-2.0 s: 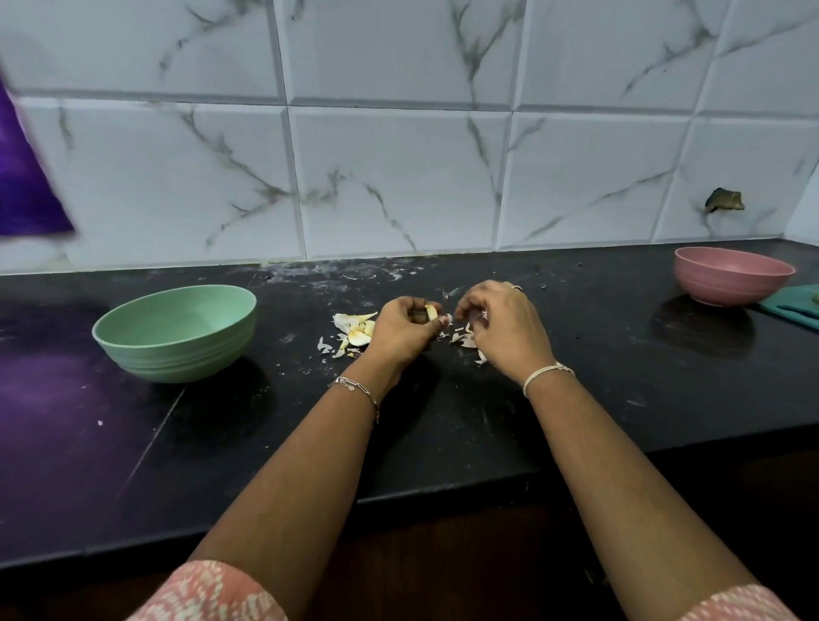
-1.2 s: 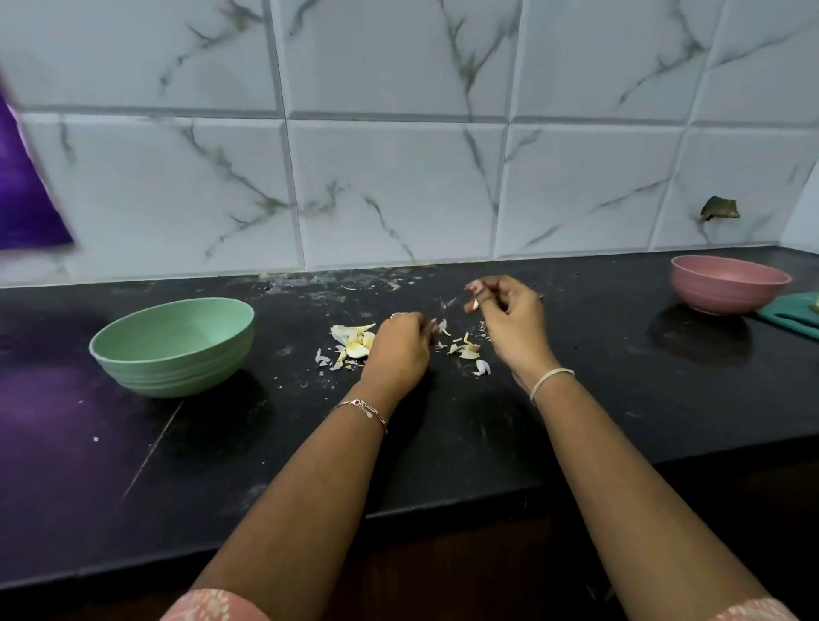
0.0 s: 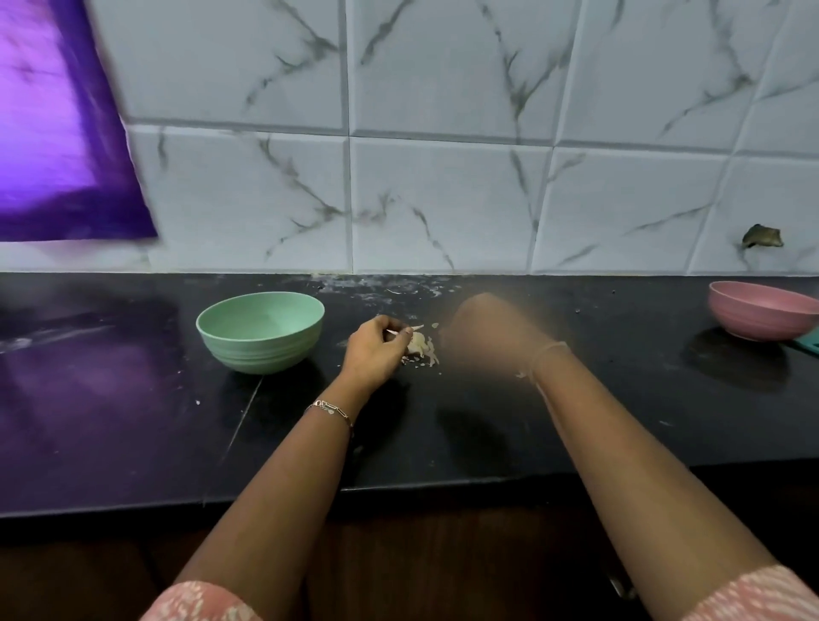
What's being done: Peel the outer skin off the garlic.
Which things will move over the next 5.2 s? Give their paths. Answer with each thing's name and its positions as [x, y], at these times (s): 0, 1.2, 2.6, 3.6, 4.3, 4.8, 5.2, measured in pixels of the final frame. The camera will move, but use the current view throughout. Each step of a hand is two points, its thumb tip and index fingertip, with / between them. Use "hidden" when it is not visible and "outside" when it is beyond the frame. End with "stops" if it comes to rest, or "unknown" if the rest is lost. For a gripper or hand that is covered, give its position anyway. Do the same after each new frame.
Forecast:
small garlic clove: hidden [467, 316] [467, 316] [469, 319] [497, 308] [490, 313] [481, 312]
left hand: [409, 328]/[410, 332] [475, 322]/[469, 308] [464, 319]/[466, 323] [463, 317]/[463, 319] [474, 326]/[474, 326] [472, 300]/[478, 309] [477, 313]/[477, 309]
right hand: [440, 337]/[449, 350] [475, 324]/[473, 325] [470, 322]/[473, 317] [468, 320]/[472, 318] [502, 308]/[495, 306] [496, 308]/[493, 312] [483, 310]/[482, 313]

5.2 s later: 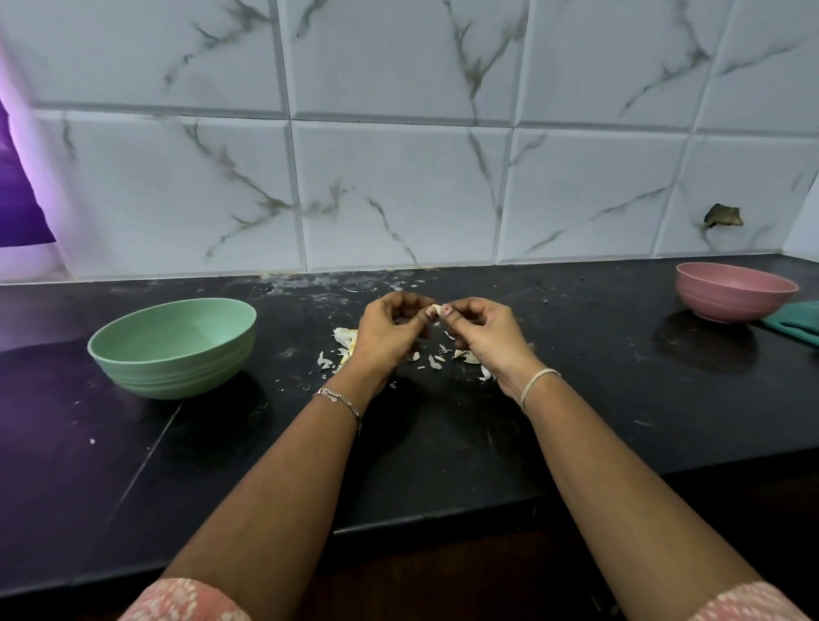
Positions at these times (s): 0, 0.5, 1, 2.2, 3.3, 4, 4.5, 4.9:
left hand: [434, 311]/[433, 306] [434, 320]/[433, 312] [434, 324]/[435, 314] [427, 324]/[433, 315] [431, 328]/[428, 325] [427, 328]/[430, 303] stops
right hand: [441, 307]/[440, 311] [436, 318]/[438, 311] [436, 320]/[443, 311] [435, 322]/[435, 317] [440, 322]/[439, 324] [433, 326]/[437, 322] stops

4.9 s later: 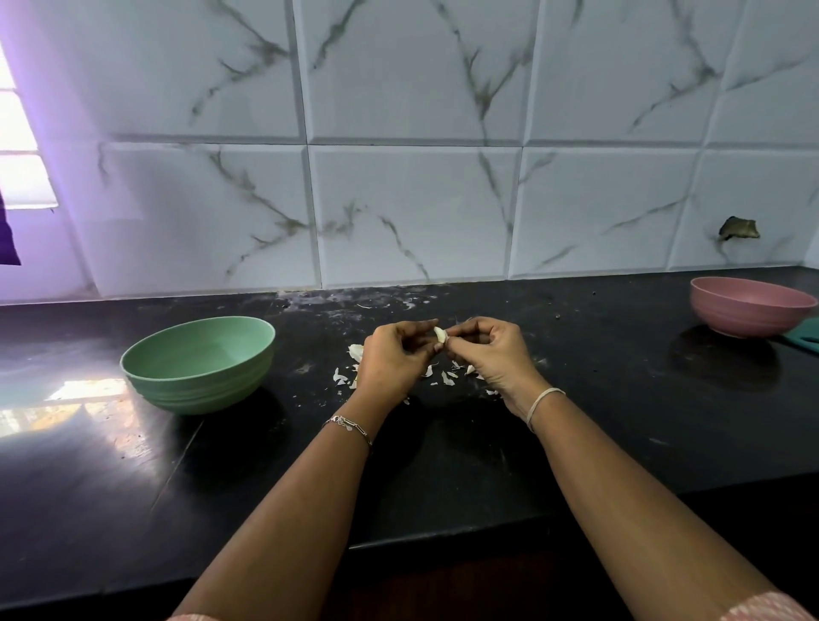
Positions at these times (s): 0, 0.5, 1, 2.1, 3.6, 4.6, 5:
left hand: [440, 344]/[437, 322] [441, 342]/[438, 322] [440, 342]/[437, 326] [434, 337]/[435, 339] stops
right hand: [443, 344]/[446, 336] [443, 344]/[447, 336] [440, 343]/[444, 337] [448, 338]/[442, 334] [439, 344]/[440, 340] [434, 354]/[438, 353] [436, 351]/[438, 353]

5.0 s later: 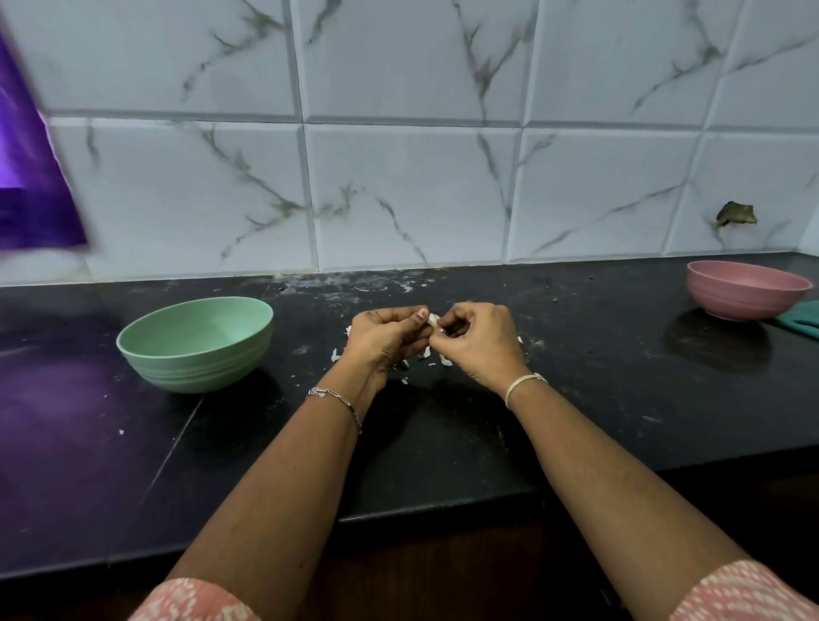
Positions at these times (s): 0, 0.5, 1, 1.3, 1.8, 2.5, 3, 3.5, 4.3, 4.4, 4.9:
right hand: [434, 332]/[436, 334] [433, 330]/[437, 330] [424, 322]/[431, 329] [431, 325]/[437, 337] [430, 319]/[427, 331] [430, 322]/[427, 327] [430, 320]/[428, 325] [433, 328]/[434, 332] [474, 312]/[470, 308] [471, 322]/[475, 325] [444, 321]/[438, 314]

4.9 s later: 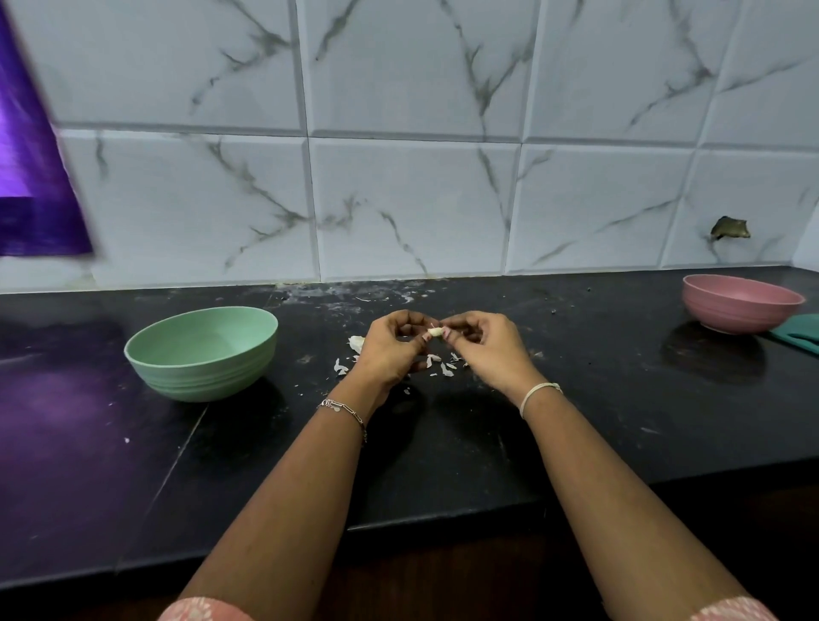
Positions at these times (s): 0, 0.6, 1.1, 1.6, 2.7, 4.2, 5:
small garlic clove: [435, 332] [438, 333] [437, 330] [436, 328] [445, 316] hidden hidden
left hand: [430, 335]/[436, 328] [436, 337]/[437, 326] [433, 333]/[438, 326] [426, 323]/[428, 329] [428, 341]/[423, 330] [217, 321]/[220, 323] [359, 345]/[367, 333]
right hand: [446, 332]/[439, 325] [441, 339]/[440, 343] [437, 341]/[441, 337] [440, 340]/[436, 320] [447, 323]/[442, 302] [365, 358]/[367, 350] [372, 337]/[368, 347]

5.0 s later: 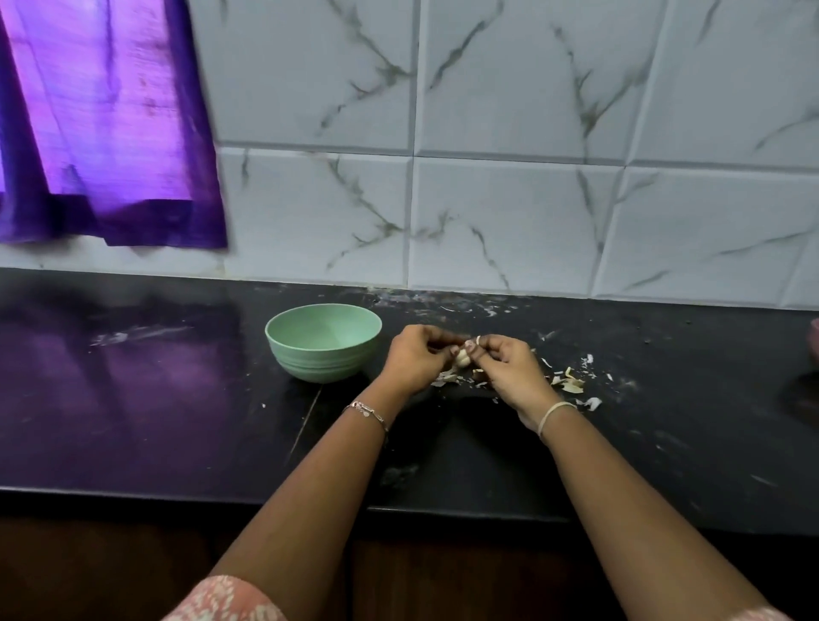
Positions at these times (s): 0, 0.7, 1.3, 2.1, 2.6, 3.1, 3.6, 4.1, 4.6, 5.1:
garlic clove with papery skin: hidden hidden hidden hidden hidden [459, 347] [488, 334] [545, 334] [559, 333] [572, 336]
left hand: [453, 352]/[461, 341] [448, 353]/[447, 349] [447, 348]/[446, 346] [457, 352]/[455, 351] [441, 350]/[448, 341] [453, 355]/[446, 344] [448, 347]/[447, 347] [558, 346]/[549, 334] [564, 339]/[549, 329] [558, 338]/[566, 329]
right hand: [468, 345]/[462, 354] [452, 361]/[457, 345] [451, 358]/[456, 339] [451, 362]/[457, 349] [468, 360]/[465, 338] [457, 353]/[454, 344] [488, 338]/[489, 331] [597, 342]/[601, 344] [573, 344]/[564, 341] [574, 341]/[571, 345]

